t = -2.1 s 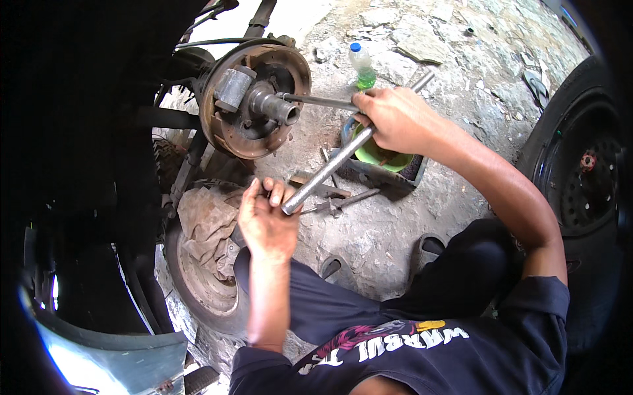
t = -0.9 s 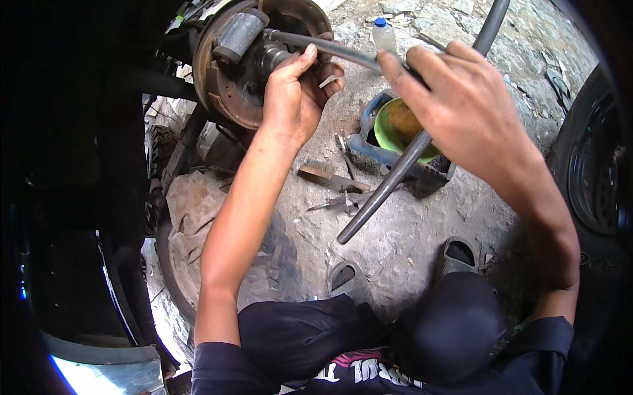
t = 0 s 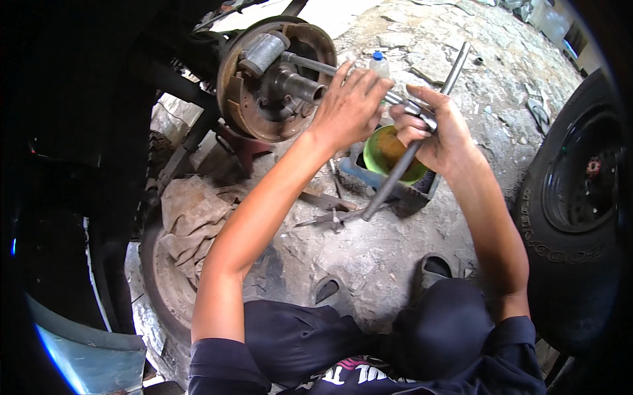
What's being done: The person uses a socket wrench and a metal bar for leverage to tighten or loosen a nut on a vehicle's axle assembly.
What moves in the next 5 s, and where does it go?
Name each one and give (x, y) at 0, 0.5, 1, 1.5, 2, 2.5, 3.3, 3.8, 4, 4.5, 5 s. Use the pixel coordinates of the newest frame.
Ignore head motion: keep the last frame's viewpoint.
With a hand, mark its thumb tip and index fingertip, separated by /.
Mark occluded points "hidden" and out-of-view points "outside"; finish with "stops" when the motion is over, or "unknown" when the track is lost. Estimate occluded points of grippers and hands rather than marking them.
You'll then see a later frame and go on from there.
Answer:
metal T-handle socket wrench: (405, 105) (425, 110) (418, 113) (417, 94) (422, 107) (413, 104) (423, 107) (422, 114) (427, 94) (401, 119) (384, 119)
left hand: (375, 106)/(383, 81) (392, 85)/(377, 85) (383, 93)/(379, 89) (385, 85)/(383, 78) (385, 85)/(379, 87) (372, 84)/(370, 70) (373, 87)/(374, 80) (374, 90)/(372, 85) (376, 81)/(373, 77) (370, 93)/(366, 91) (354, 102)/(371, 84)
right hand: (417, 86)/(403, 97) (444, 65)/(451, 60) (361, 223)/(357, 186) (406, 76)/(399, 54) (438, 120)/(408, 130) (351, 96)/(277, 55) (395, 52)/(379, 35) (404, 119)/(432, 94) (410, 93)/(438, 80) (407, 103)/(393, 120) (393, 117)/(384, 115)

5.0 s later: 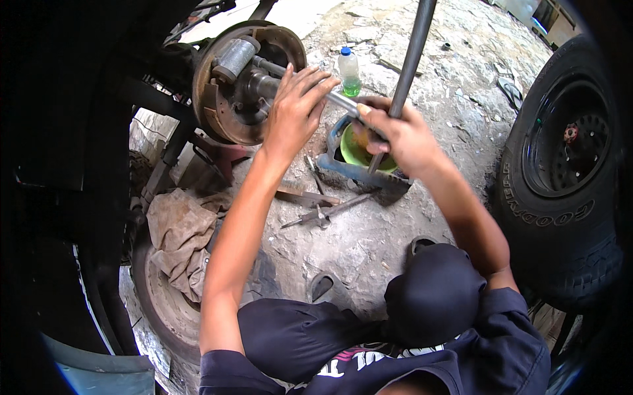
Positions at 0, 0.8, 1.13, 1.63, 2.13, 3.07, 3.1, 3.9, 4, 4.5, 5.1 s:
metal T-handle socket wrench: (356, 110) (352, 108) (349, 90) (364, 78) (358, 61) (390, 129) (392, 128) (364, 115) (326, 96) (396, 86) (407, 106)
left hand: (326, 97)/(341, 77) (331, 104)/(343, 86) (329, 86)/(340, 65) (339, 76)/(347, 53) (362, 224)/(356, 172) (374, 210)/(383, 197) (365, 183)/(379, 184) (413, 153)/(383, 107) (419, 113)/(412, 113) outside/(434, 7) (421, 166)/(413, 155)
right hand: (365, 107)/(356, 106) (384, 135)/(362, 103) (381, 109)/(358, 84) (395, 92)/(362, 71) (388, 68)/(355, 55) (379, 96)/(346, 70) (381, 96)/(348, 70) (355, 123)/(350, 107) (359, 125)/(357, 116) (356, 99)/(346, 99) (394, 128)/(378, 89)

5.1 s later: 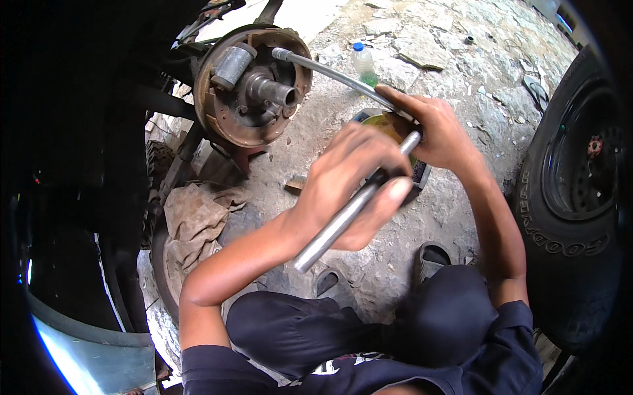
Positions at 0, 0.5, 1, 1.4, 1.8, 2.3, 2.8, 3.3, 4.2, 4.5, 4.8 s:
metal T-handle socket wrench: (401, 113) (381, 146) (377, 136) (382, 138) (384, 128) (385, 133) (391, 119) (373, 110) (371, 112) (386, 98) (383, 93)
left hand: (400, 186)/(396, 171) (361, 225)/(364, 209) (373, 212)/(377, 191) (374, 249)/(373, 203) (379, 212)/(364, 201) (365, 191)/(363, 164) (354, 145)/(384, 177) (294, 69)/(314, 72) (289, 64)/(306, 69) (299, 62)/(326, 66) (343, 104)/(332, 82)
right hand: (394, 133)/(375, 92) (379, 121)/(345, 85) (376, 95)/(334, 72) (378, 102)/(343, 74) (373, 99)/(346, 74) (376, 110)/(352, 80) (379, 93)/(356, 68) (388, 108)/(360, 79) (388, 40)/(395, 37) (403, 45)/(407, 43) (399, 32)/(406, 30)

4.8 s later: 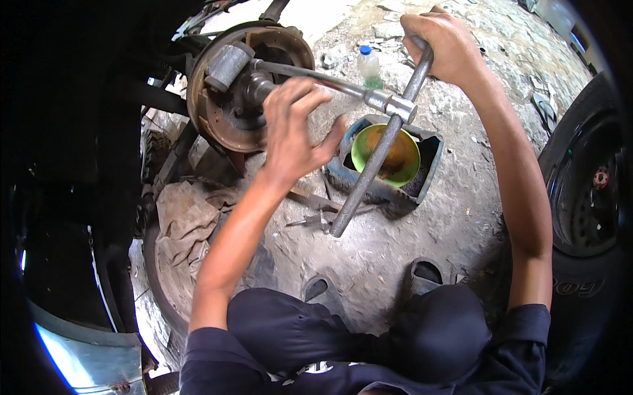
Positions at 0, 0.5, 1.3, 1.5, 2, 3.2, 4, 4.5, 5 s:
metal T-handle socket wrench: (390, 104) (375, 130) (379, 129) (385, 134) (385, 120) (375, 138) (376, 153) (377, 155) (376, 163)
left hand: (344, 114)/(333, 90) (328, 84)/(308, 91) (352, 282)/(366, 207) (314, 307)/(328, 246) (245, 278)/(317, 251) (344, 181)/(348, 214) (362, 184)/(339, 229) (365, 188)/(341, 235) (363, 194)/(338, 249)
right hand: (413, 39)/(421, 37) (406, 59)/(410, 56) (409, 59)/(418, 61) (414, 65)/(420, 63) (412, 57)/(422, 59) (417, 102)/(405, 69) (431, 70)/(425, 89) (435, 73)/(428, 95) (429, 88)/(420, 108)

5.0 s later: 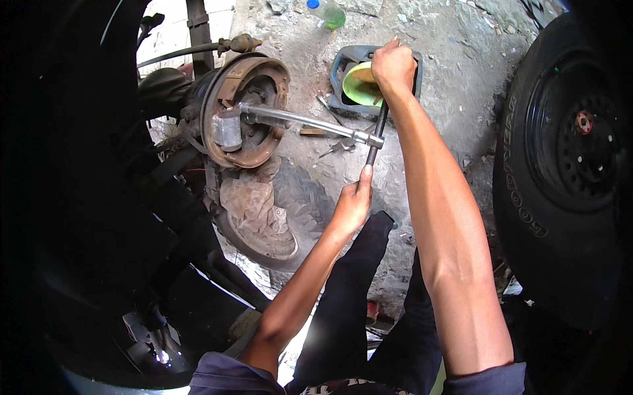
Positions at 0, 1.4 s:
right hand: (392, 40)/(389, 57) (384, 52)/(383, 68)

